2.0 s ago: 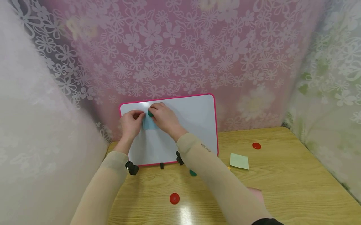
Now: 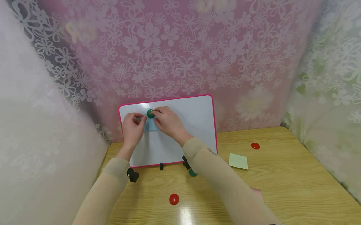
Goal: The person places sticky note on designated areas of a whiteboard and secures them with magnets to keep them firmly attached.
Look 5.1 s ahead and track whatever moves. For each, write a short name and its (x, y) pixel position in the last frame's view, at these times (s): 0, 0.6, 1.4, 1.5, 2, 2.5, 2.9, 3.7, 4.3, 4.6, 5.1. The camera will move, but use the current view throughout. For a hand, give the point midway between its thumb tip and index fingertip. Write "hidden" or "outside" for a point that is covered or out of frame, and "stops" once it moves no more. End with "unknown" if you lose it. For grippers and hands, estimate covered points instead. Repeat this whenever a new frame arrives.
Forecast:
left hand: (148, 116) (151, 120) (161, 135) (163, 137) (171, 148) (173, 154) (177, 157) (188, 160) (198, 163) (202, 165) (207, 168)
right hand: (158, 116) (163, 117) (176, 125) (178, 125) (185, 131) (190, 135) (195, 137) (205, 138) (211, 139) (214, 139) (218, 141)

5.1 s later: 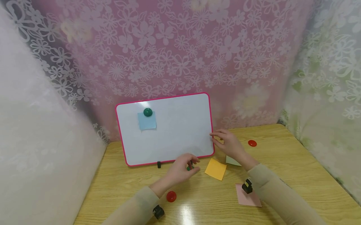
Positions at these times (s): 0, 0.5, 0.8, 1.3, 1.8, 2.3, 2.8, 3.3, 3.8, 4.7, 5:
left hand: (203, 165) (207, 167) (209, 167) (212, 168) (213, 167) (215, 169) (215, 165) stops
right hand: (215, 138) (217, 138) (218, 138) (222, 140) (223, 142) (229, 141) (239, 142) (249, 140) (253, 141) stops

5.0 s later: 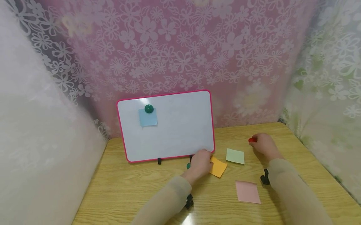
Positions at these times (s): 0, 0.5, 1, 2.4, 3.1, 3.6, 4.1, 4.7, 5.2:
orange sticky note: (218, 167) (218, 168) (218, 169) (217, 171) (217, 171) (216, 171) stops

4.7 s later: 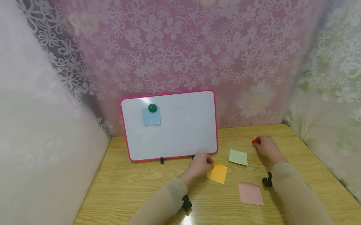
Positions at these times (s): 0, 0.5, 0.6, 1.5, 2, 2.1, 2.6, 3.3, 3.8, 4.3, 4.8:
orange sticky note: (217, 173) (217, 174) (216, 174) (215, 173) (214, 172) (214, 172) (211, 171) (203, 168) (198, 164) (193, 160) (190, 158)
red round magnet: (256, 141) (256, 141) (256, 141) (254, 140) (251, 138) (251, 137) (245, 138) (238, 137) (235, 137) (230, 138) (226, 138)
left hand: (216, 165) (216, 166) (216, 166) (214, 166) (214, 163) (213, 163) (210, 162) (201, 160) (196, 157) (191, 153) (187, 151)
right hand: (258, 142) (258, 142) (258, 142) (255, 140) (253, 138) (252, 137) (247, 137) (240, 136) (237, 137) (232, 138) (228, 138)

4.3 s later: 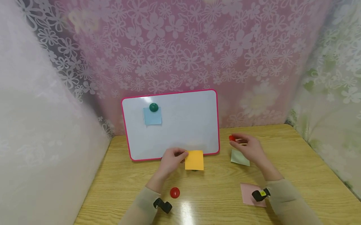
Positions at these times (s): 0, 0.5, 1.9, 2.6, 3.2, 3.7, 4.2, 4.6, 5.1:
orange sticky note: (195, 160) (192, 158) (191, 154) (191, 150) (191, 144) (191, 137) (191, 134) (191, 133) (191, 128)
red round magnet: (232, 138) (228, 138) (223, 138) (221, 136) (216, 133) (211, 129) (208, 127) (205, 126) (201, 122)
left hand: (192, 153) (189, 151) (188, 148) (188, 143) (188, 137) (188, 132) (189, 129) (189, 127) (189, 123)
right hand: (235, 138) (231, 139) (225, 139) (223, 136) (218, 133) (214, 130) (210, 127) (207, 126) (203, 123)

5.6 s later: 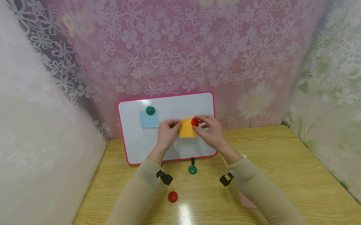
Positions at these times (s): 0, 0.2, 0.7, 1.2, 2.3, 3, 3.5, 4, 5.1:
orange sticky note: (188, 128) (187, 127) (185, 125) (184, 123) (183, 119) stops
red round magnet: (195, 122) (193, 121) (190, 120) (188, 118) (186, 111) (184, 110) stops
left hand: (185, 122) (185, 121) (183, 119) (183, 115) (181, 113) stops
right hand: (197, 123) (195, 122) (193, 121) (190, 119) (188, 112) (187, 111) stops

